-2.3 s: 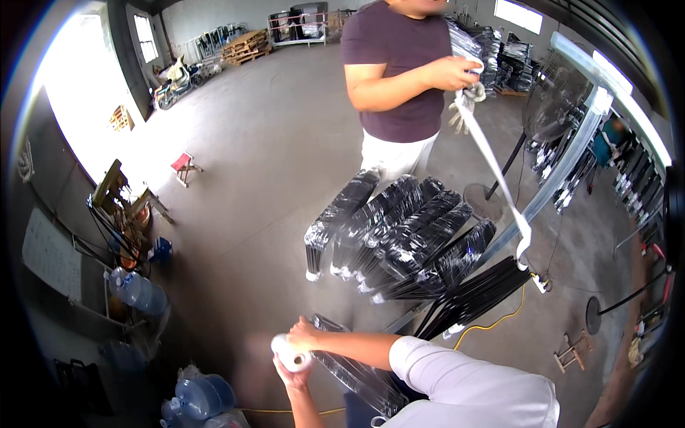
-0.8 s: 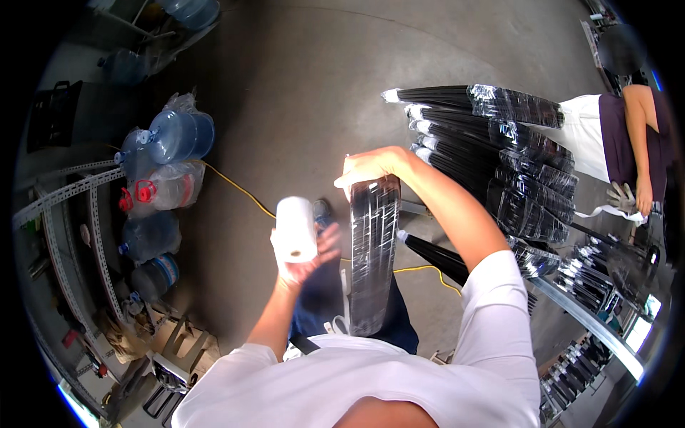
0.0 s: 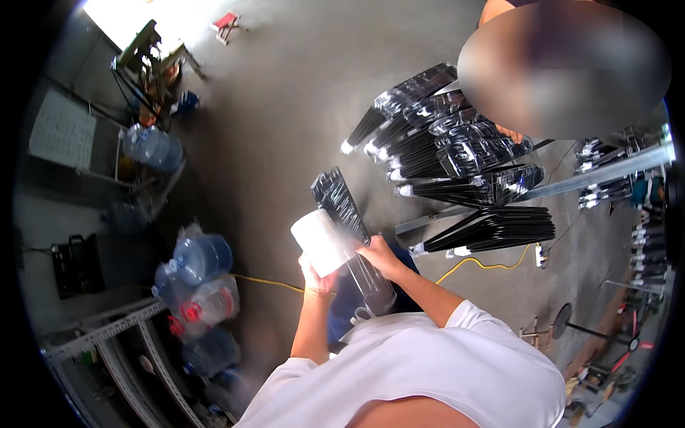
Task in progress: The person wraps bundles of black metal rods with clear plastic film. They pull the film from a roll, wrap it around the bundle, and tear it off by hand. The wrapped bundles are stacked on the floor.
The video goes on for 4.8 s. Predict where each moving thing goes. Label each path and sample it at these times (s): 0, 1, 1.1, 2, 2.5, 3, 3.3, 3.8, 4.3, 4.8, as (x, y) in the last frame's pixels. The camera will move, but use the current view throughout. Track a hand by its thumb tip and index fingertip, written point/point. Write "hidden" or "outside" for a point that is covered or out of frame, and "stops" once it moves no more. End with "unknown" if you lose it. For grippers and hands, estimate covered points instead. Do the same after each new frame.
roll of clear plastic film: (322, 242) (323, 53) (337, 49) (371, 71) (439, 260) (519, 280) (518, 265) (536, 260) (528, 255) (527, 270)
film-wrapped bundle of black rods: (351, 235) (337, 82) (348, 79) (399, 89) stops
bare bundle of black rods: (498, 228) (498, 228) (498, 228) (498, 228) (498, 228) (513, 226) (512, 233) (523, 239) (511, 231) (509, 235)
left hand: (299, 246)/(321, 227) (309, 45)/(326, 52) (324, 41)/(341, 47) (363, 61)/(382, 75) (429, 230)/(438, 232) (493, 218)/(506, 200) (487, 229)/(490, 214) (513, 247)/(509, 246) (494, 252)/(492, 247) (512, 248)/(514, 235)
right hand: (353, 244)/(354, 250) (343, 77)/(331, 99) (356, 74)/(343, 95) (369, 89)/(385, 104) (458, 268)/(448, 251) (533, 288)/(525, 274) (531, 275)/(524, 256) (549, 265)/(540, 250) (543, 257)/(531, 243) (546, 276)/(532, 253)

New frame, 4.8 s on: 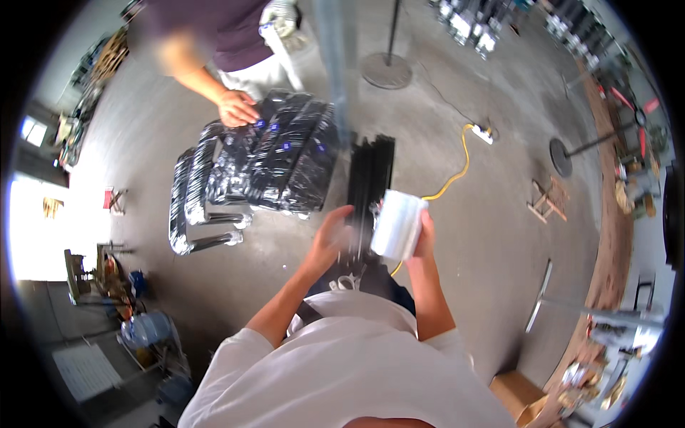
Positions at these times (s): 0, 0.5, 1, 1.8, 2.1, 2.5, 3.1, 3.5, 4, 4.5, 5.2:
roll of clear plastic film: (398, 225) (363, 250) (364, 255) (358, 259) (364, 263) (374, 272) (385, 303) (400, 291) (371, 317) (386, 303) (360, 262)
left hand: (349, 229)/(349, 209) (334, 234)/(332, 235) (333, 226)/(335, 234) (339, 228)/(343, 239) (339, 233)/(337, 242) (340, 241)/(341, 253) (332, 263)/(340, 277) (254, 232)/(238, 190) (350, 314)/(361, 289) (319, 290)/(320, 289) (345, 256)/(343, 243)
right hand: (427, 211)/(393, 200) (384, 237)/(365, 233) (382, 235)/(367, 234) (388, 252)/(361, 240) (390, 259)/(366, 248) (405, 266)/(366, 254) (413, 299)/(376, 281) (434, 293)/(389, 261) (394, 311)/(364, 299) (381, 311)/(391, 284) (363, 233)/(365, 217)

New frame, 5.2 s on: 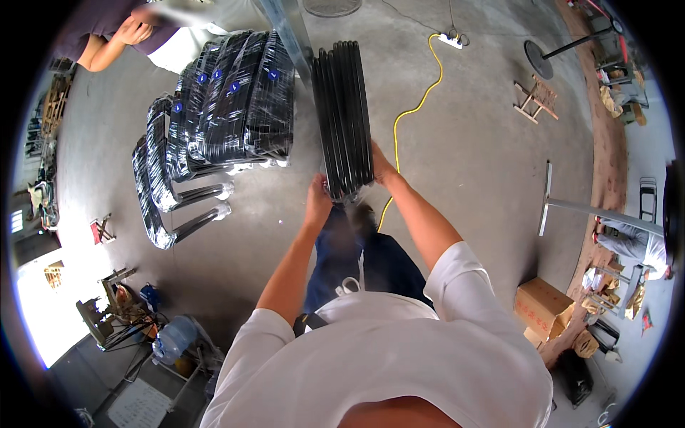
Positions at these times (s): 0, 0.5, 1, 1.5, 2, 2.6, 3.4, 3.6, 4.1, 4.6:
roll of clear plastic film: (352, 189) (326, 166) (323, 172) (330, 155) (329, 163) (335, 239) (340, 219) (347, 220) (381, 214) (364, 148)
bare bundle of black rods: (342, 120) (349, 118) (345, 121) (342, 101) (346, 102) (348, 103) (335, 117) (336, 116) (358, 119) (346, 120)
left hand: (335, 188)/(329, 175) (339, 182)/(325, 149) (334, 186)/(321, 154) (336, 162)/(325, 146) (341, 177)/(321, 148) (347, 262)/(327, 220) (321, 196)/(308, 168) (334, 193)/(337, 176) (359, 174)/(380, 175) (347, 170)/(357, 169)
right hand: (346, 155)/(343, 137) (338, 163)/(328, 162) (378, 156)/(377, 149) (345, 199)/(325, 194) (342, 202)/(337, 184) (342, 204)/(338, 184) (338, 246)/(350, 207) (353, 244)/(360, 203) (381, 244)/(386, 199) (358, 160)/(360, 135)

